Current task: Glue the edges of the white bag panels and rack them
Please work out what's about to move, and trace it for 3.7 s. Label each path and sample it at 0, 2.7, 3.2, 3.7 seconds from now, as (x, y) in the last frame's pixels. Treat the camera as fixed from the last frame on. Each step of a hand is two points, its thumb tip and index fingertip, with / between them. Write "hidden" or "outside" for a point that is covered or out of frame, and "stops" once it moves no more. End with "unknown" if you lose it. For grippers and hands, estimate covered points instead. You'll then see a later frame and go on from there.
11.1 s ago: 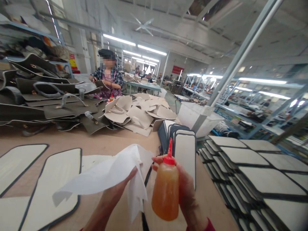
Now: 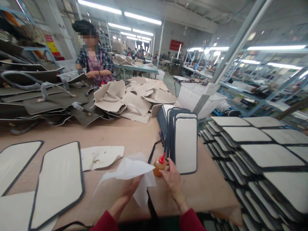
glue squeeze bottle with red nozzle: (159, 166) hidden (154, 184) (154, 184)
left hand: (145, 170)/(145, 168) outside outside unknown

